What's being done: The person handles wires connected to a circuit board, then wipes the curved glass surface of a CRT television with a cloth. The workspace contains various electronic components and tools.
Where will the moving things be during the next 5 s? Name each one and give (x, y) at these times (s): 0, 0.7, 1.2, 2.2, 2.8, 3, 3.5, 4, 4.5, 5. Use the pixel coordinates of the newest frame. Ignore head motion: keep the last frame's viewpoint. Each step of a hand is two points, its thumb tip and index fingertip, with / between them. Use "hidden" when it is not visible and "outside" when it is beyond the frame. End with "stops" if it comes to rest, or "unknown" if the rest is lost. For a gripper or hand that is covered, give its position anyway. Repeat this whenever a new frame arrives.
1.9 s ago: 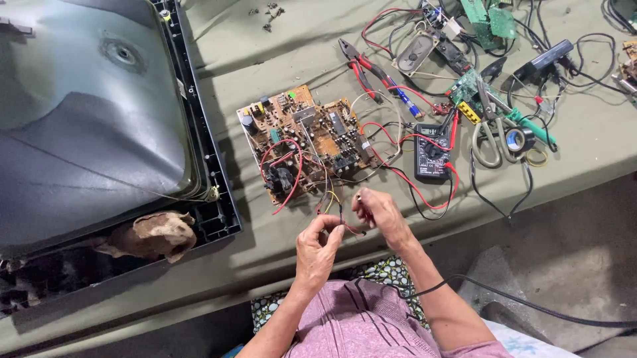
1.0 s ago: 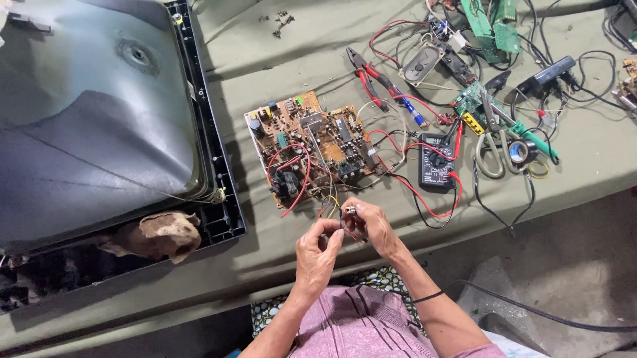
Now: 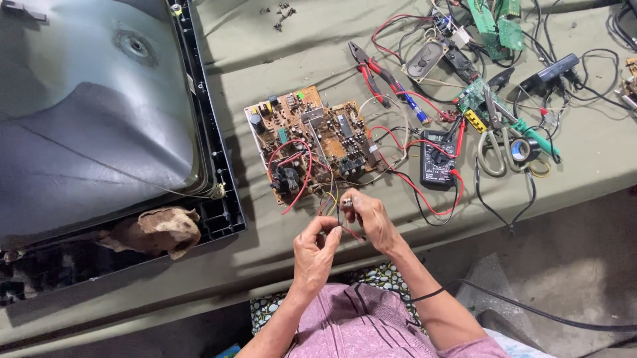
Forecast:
red lighter: (350, 208) (348, 214) (345, 215) (348, 218) (326, 220) (328, 221) (331, 220) (331, 219) (353, 208) (351, 206)
right hand: (356, 196)/(345, 211) (352, 203)/(340, 217) (346, 206)/(341, 217) (351, 197)/(338, 223) (325, 219)/(325, 231) (328, 221)/(326, 231) (333, 213)/(327, 230) (332, 210)/(327, 228) (346, 208)/(333, 214) (336, 214)/(334, 217)

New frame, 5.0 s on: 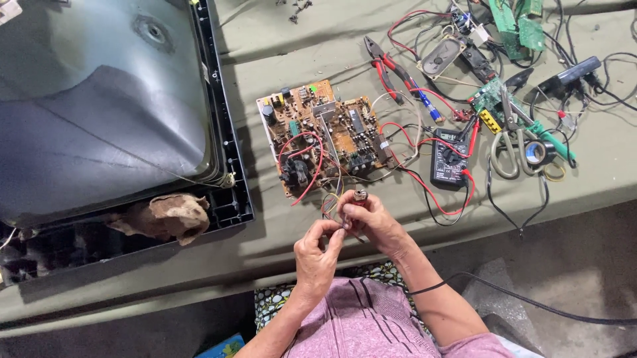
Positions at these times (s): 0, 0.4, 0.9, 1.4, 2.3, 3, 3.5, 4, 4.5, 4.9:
bundle of thin colored wires: (333, 211) (333, 209) (322, 211) (321, 212) (309, 213) (312, 219) (323, 224) (333, 214) (326, 221) (325, 222)
red lighter: (359, 201) (363, 195) (484, 162) (481, 156) (476, 160) stops
left hand: (341, 231)/(341, 231) (339, 232)/(340, 231) (303, 236)/(308, 233) (292, 228)/(296, 226) (290, 238)/(297, 241) (289, 254)/(292, 259) (310, 257)/(315, 260) (336, 237)/(336, 239) (317, 252)/(321, 256) (304, 257)/(307, 261)
right hand: (344, 208)/(341, 211) (351, 202)/(342, 198) (478, 158)/(476, 156) (481, 153)/(485, 156) (326, 229)/(321, 210) (359, 202)/(347, 202) (356, 226)/(329, 224) (344, 246)/(334, 233) (363, 192)/(359, 186) (340, 187)/(337, 184)

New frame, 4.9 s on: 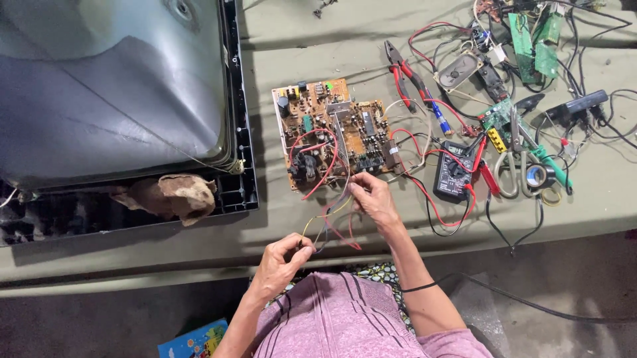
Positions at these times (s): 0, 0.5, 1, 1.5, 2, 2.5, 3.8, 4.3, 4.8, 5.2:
bundle of thin colored wires: (329, 217) (346, 216) stops
brown cloth: (172, 197) (172, 197) (172, 197) (172, 197) (172, 197) (153, 198) (97, 96) (129, 73) stops
left hand: (310, 249)/(313, 253) (291, 207)/(282, 188) (304, 191)/(283, 167) (297, 188)/(277, 163) (216, 214)/(207, 195) (131, 205)/(113, 209) outside (95, 46)/(45, 3) (90, 50)/(56, 10) (92, 49)/(56, 11)
right hand: (350, 185)/(347, 181) (387, 173)/(383, 165) (399, 170)/(395, 164) (411, 163)/(410, 157) (374, 139)/(370, 132) (215, 187)/(186, 162) (33, 95)/outside (331, 29)/(334, 32) (353, 103)/(346, 99) (353, 114)/(348, 102)

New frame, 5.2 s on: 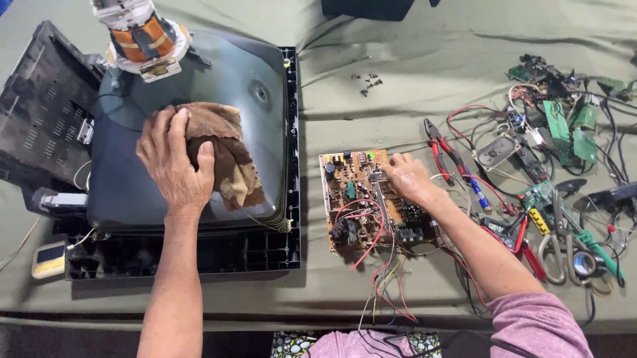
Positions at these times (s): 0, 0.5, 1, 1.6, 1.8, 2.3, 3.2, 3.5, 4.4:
brown cloth: (224, 152) (219, 154) (218, 155) (220, 156) (208, 160) (243, 120) (198, 144) (243, 150) (183, 174)
large brown circuit board: (376, 201) (390, 201) (394, 199) (381, 210) stops
left hand: (208, 140)/(189, 112) (202, 142)/(184, 113) (204, 145)/(182, 117) (192, 147)/(174, 116) (161, 153)/(154, 116) (136, 154)/(124, 121) (133, 146)/(129, 122) (131, 153)/(122, 131) (77, 178)/(91, 143)
right hand: (392, 183)/(388, 171) (408, 185)/(403, 172) (417, 186)/(416, 175) (283, 137)/(268, 107) (199, 129)/(182, 104) (244, 106)/(246, 84) (175, 174)/(167, 143) (246, 132)/(252, 107) (162, 207)/(152, 180)

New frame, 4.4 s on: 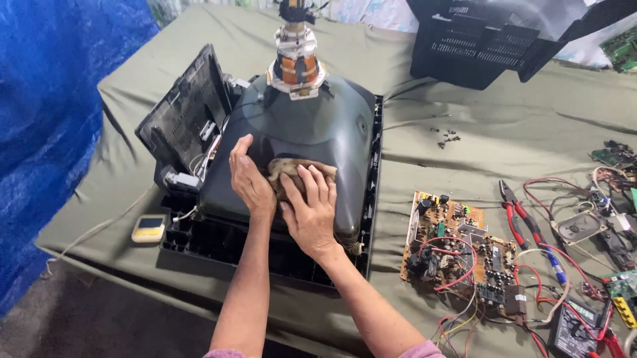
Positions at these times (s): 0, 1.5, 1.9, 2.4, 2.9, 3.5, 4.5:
brown cloth: (297, 179) (374, 99) (362, 154) (334, 146) (292, 148) (283, 154) (251, 155)
left hand: (236, 161)/(250, 137) (258, 153)/(269, 142) (257, 153)/(269, 143) (254, 172)/(268, 159) (336, 174)/(324, 150) (303, 159)/(289, 135) (262, 152)/(252, 135)
right hand: (281, 201)/(282, 177) (384, 95)/(385, 93) (375, 149)/(382, 139) (326, 146)/(335, 121) (351, 164)/(355, 143) (348, 164)/(349, 146) (344, 165)/(343, 148)

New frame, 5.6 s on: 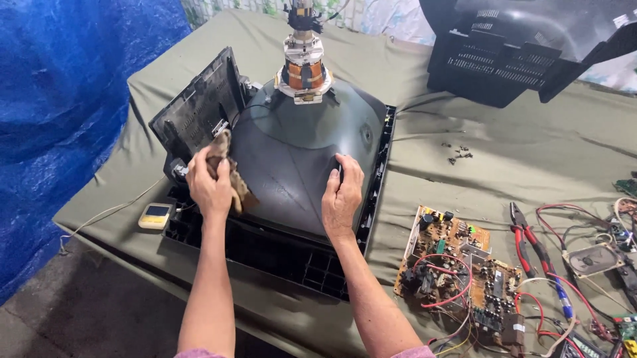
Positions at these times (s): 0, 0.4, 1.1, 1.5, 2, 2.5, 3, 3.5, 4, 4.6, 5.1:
brown cloth: (227, 171) (287, 166) (231, 183) (279, 165) (236, 184) (251, 148) (240, 189) (237, 161) (292, 167) (332, 143) (281, 159)
left hand: (226, 162)/(211, 147) (304, 176)/(295, 156) (239, 183)/(222, 168) (292, 177)/(284, 152) (245, 189)/(219, 167) (255, 148)/(240, 122) (257, 189)/(227, 172) (239, 150)/(224, 135) (310, 186)/(294, 162) (340, 159)/(339, 134) (291, 161)/(278, 139)
right hand: (338, 170)/(337, 156) (338, 170)/(336, 155) (335, 173)/(335, 160) (335, 174)/(333, 162) (332, 174)/(336, 158) (331, 174)/(333, 160) (331, 174)/(332, 161) (331, 174)/(331, 161) (337, 173)/(335, 159) (345, 175)/(355, 154) (344, 173)/(355, 154)

